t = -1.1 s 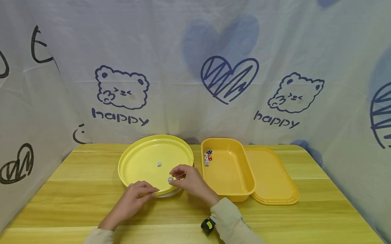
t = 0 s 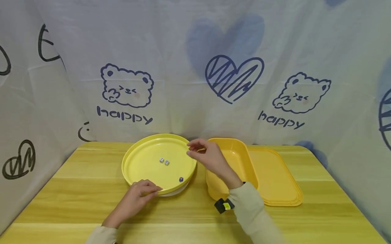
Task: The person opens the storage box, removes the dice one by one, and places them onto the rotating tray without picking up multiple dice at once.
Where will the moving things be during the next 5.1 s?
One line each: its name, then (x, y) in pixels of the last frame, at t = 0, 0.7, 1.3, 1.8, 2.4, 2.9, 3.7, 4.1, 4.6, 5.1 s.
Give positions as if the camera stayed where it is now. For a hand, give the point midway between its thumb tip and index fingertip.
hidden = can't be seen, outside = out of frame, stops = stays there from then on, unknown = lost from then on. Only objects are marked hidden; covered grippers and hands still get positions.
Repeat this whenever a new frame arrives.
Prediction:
white die: (210, 163) (210, 163) (210, 163) (210, 163) (210, 163) (211, 163) (212, 155) (213, 151) (213, 139) (205, 138)
right hand: (187, 148) (208, 137) (212, 148) (211, 159) (210, 162) (208, 162) (211, 154) (211, 149) (210, 139) (203, 138)

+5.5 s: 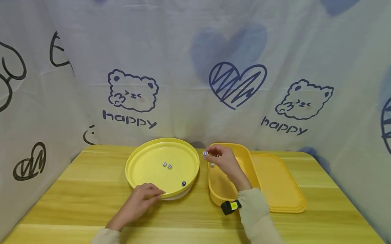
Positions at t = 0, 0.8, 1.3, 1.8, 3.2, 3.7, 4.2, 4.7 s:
white die: (205, 154) (194, 168) (178, 178) (176, 180) (172, 170) stops
right hand: (203, 153) (192, 167) (178, 177) (176, 179) (177, 177) (178, 174) (192, 144) (205, 143)

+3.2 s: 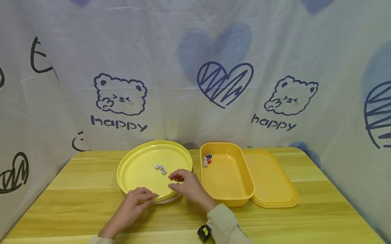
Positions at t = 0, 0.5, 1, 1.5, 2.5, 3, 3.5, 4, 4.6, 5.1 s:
white die: (205, 165) (205, 165) (205, 165) (205, 165) (205, 165) (205, 165) (204, 164) (205, 164) (205, 159) (204, 152)
right hand: (169, 178) (170, 176) (183, 145) (196, 143) (204, 159) (205, 162) (203, 163) (203, 163) (202, 157) (201, 150)

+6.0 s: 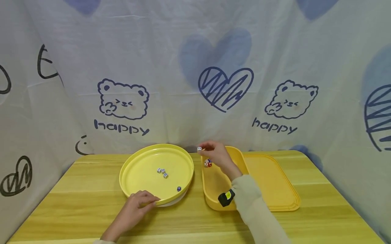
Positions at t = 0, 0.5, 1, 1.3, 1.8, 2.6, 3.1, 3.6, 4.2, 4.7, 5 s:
white die: (199, 149) (188, 163) (181, 172) (175, 174) (167, 179) (166, 181) (164, 188) (161, 196) stops
right hand: (197, 148) (186, 162) (179, 170) (173, 173) (166, 177) (166, 179) (166, 178) (167, 178) (166, 159) (190, 133) (199, 137)

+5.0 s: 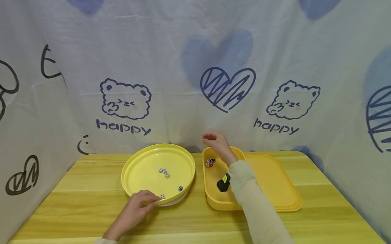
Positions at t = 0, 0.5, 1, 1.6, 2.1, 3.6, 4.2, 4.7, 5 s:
red die: (211, 165) (211, 165) (211, 165) (211, 165) (211, 165) (209, 154) (208, 149) (201, 149) (194, 158)
right hand: (201, 137) (207, 148) (209, 158) (209, 163) (208, 164) (207, 154) (206, 149) (199, 149) (193, 158)

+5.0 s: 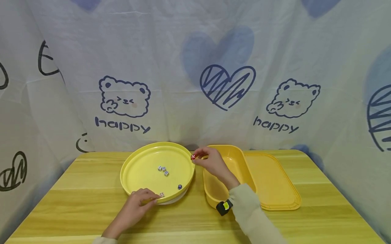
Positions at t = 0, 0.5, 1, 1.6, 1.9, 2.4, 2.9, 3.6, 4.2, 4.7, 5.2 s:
red die: (193, 157) (181, 167) (176, 176) (173, 180) (173, 180) (174, 182) (165, 181) stops
right hand: (192, 156) (180, 166) (175, 174) (173, 178) (173, 178) (174, 178) (175, 175) (175, 171) (190, 136) (203, 135) (209, 144)

